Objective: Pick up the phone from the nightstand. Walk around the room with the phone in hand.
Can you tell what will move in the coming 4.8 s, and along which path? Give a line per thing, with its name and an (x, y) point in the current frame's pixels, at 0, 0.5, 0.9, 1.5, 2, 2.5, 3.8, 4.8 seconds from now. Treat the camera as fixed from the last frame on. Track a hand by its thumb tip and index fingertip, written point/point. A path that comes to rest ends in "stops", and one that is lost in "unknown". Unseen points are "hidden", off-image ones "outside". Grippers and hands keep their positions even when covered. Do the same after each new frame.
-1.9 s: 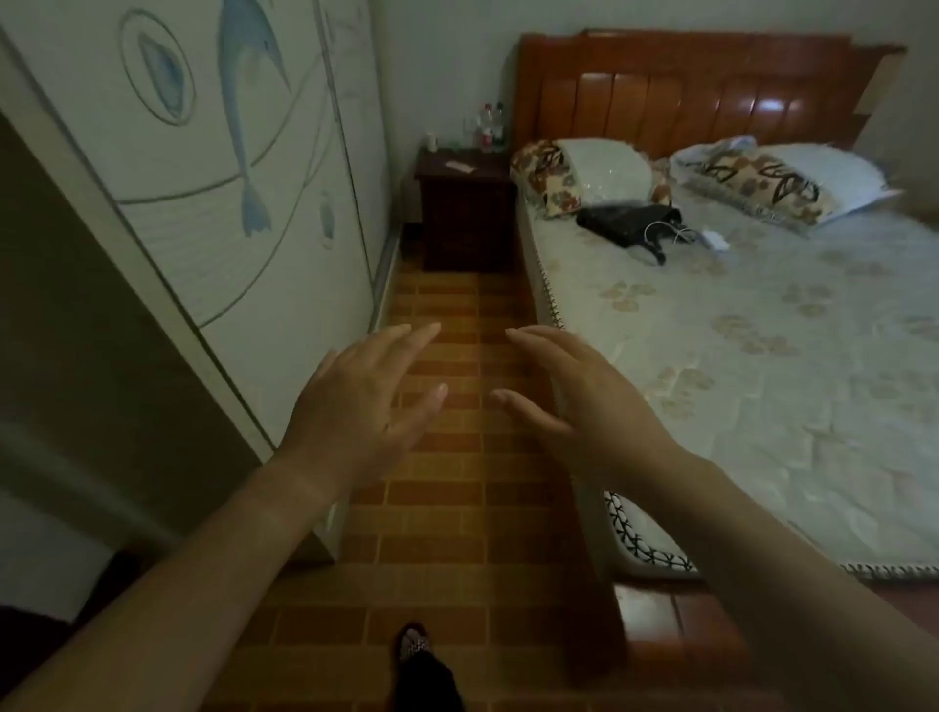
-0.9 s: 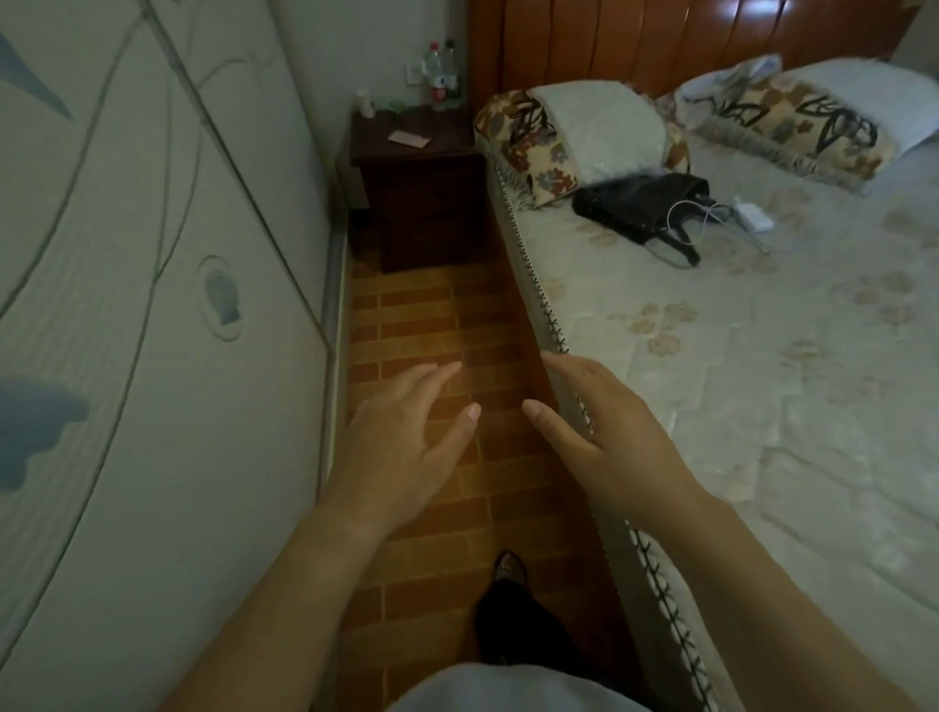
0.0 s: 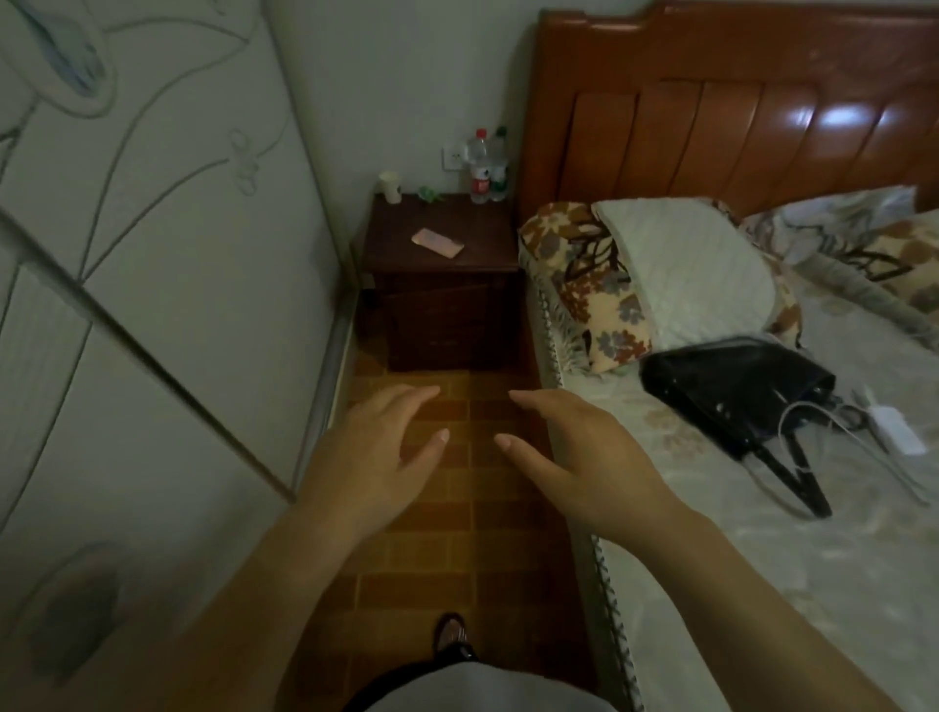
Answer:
pink smartphone: (437, 242) (437, 242) (437, 242) (437, 242) (437, 242) (421, 243) (433, 184) (393, 199)
left hand: (449, 430)/(443, 380) (448, 223)/(440, 202) (432, 185)/(424, 174) (403, 183)/(397, 176) (399, 234)/(392, 229) (398, 237)/(392, 234) (400, 170)/(391, 167) (355, 223)/(320, 223)
right hand: (497, 437)/(502, 385) (487, 212)/(490, 197) (460, 167)/(459, 162) (426, 184)/(429, 177) (417, 241)/(419, 228) (418, 248)/(417, 231) (416, 180)/(414, 163) (372, 218)/(336, 192)

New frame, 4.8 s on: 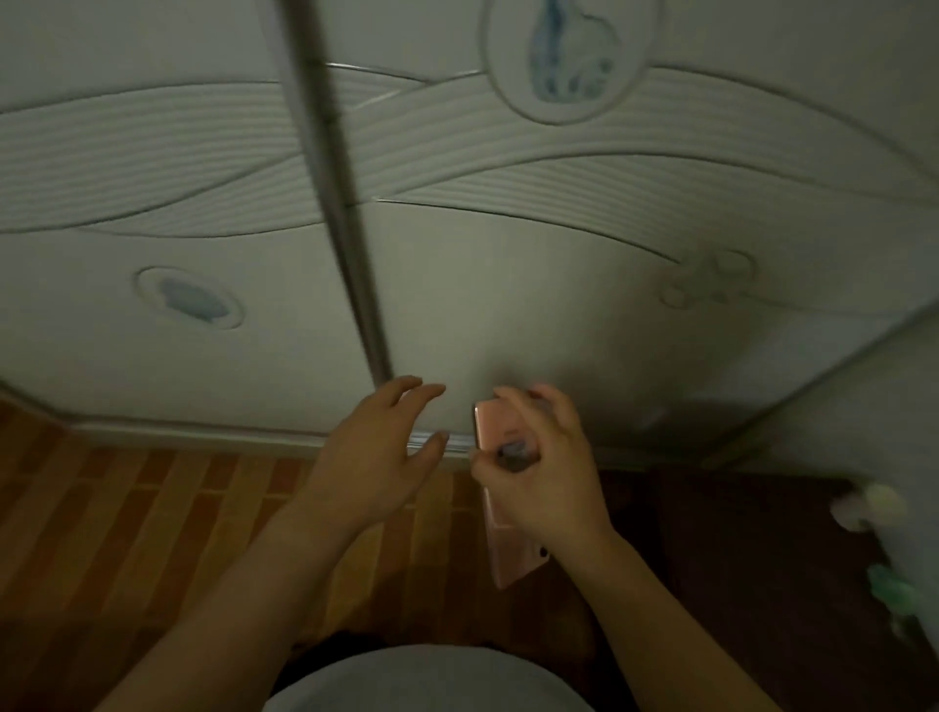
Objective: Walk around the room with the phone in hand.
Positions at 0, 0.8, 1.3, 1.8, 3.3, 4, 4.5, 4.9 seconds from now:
pink smartphone: (508, 492) outside outside outside outside hidden hidden hidden
left hand: (448, 428)/(444, 378) outside outside outside unknown
right hand: (470, 457)/(490, 390) outside outside outside unknown

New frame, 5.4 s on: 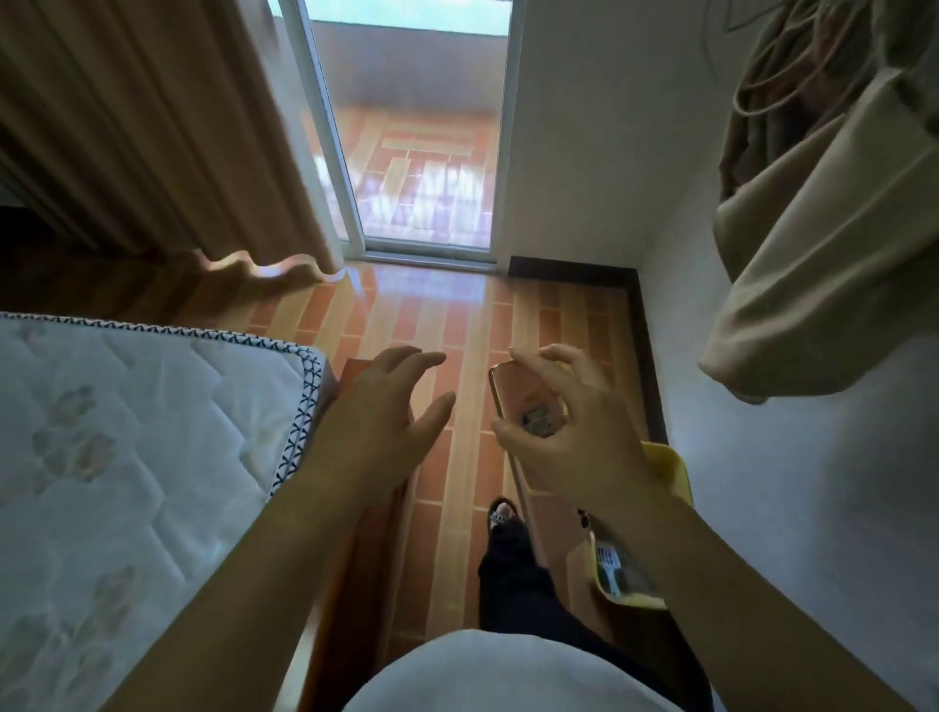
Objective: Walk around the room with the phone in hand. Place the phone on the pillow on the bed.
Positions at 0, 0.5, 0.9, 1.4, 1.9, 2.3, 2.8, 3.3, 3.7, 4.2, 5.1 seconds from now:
pink smartphone: (537, 467) (504, 204) (405, 105) (268, 43) (142, 4) outside outside outside outside outside outside
left hand: (455, 393)/(449, 351) (431, 184)/(417, 165) (350, 94)/(340, 84) (216, 54)/(206, 50) (96, 11)/(78, 6) outside outside outside outside outside outside
right hand: (490, 420)/(513, 344) (466, 181)/(472, 135) (374, 90)/(373, 56) (238, 36)/(225, 8) outside outside outside outside outside outside outside

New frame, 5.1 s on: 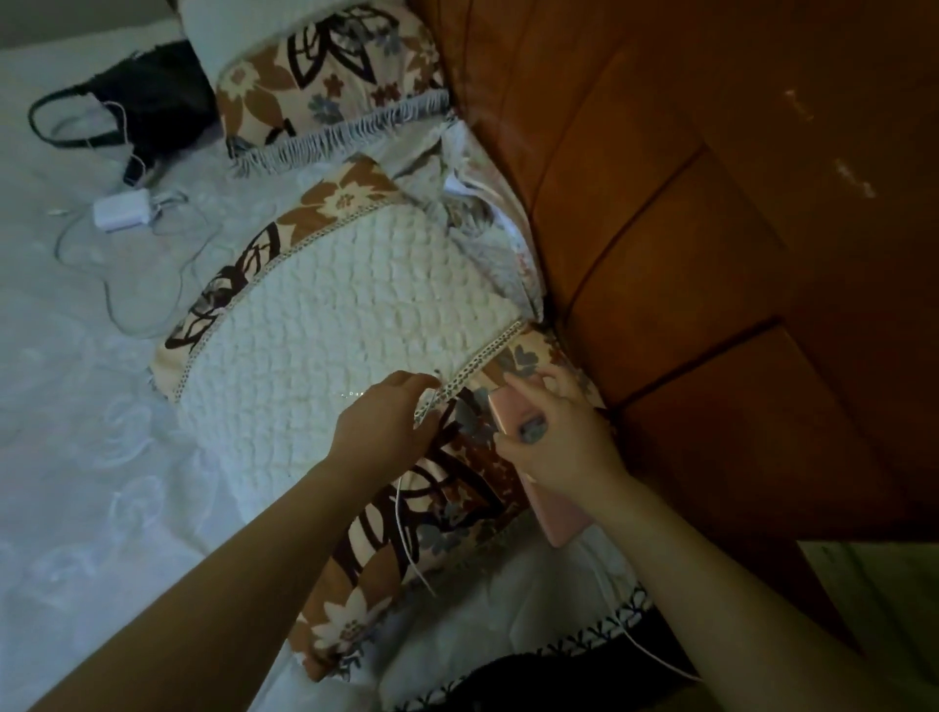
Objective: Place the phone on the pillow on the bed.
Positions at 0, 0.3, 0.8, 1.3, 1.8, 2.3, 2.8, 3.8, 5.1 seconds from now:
pink smartphone: (537, 467) (491, 387) (503, 388) (504, 392) (502, 410) (407, 588) outside (466, 710) (382, 626)
white charging cable: (406, 546) (406, 546) (417, 556) (415, 559) (371, 545) outside outside outside outside
left hand: (440, 410)/(441, 377) (444, 386)/(431, 356) (437, 387)/(432, 374) (434, 387)/(434, 379) (407, 388)/(411, 365) (282, 501)/(305, 474) (238, 622)/(281, 585) (350, 614)/(402, 597) (268, 575)/(295, 562)
right hand: (495, 431)/(506, 366) (482, 402)/(476, 353) (488, 411)/(507, 349) (489, 412)/(507, 351) (467, 426)/(499, 336) (378, 599)/(404, 505) outside/(310, 632) outside/(481, 568) (332, 704)/(371, 491)

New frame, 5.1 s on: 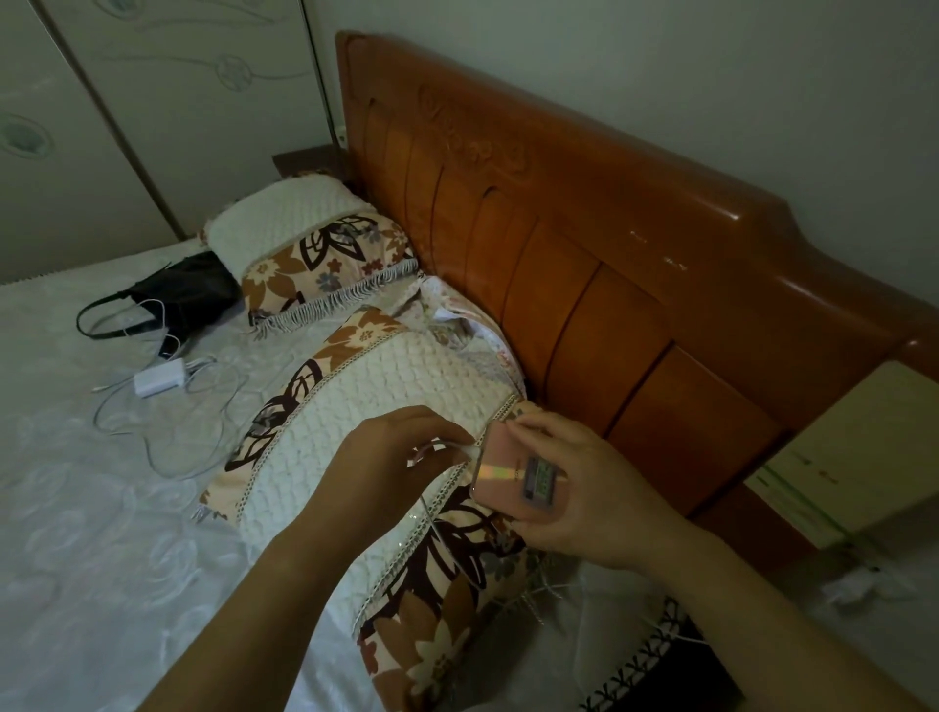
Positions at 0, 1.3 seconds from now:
pink smartphone: (522, 476) (498, 456)
white charging cable: (445, 553) (432, 567)
right hand: (506, 526)/(501, 412) (493, 494)/(483, 410)

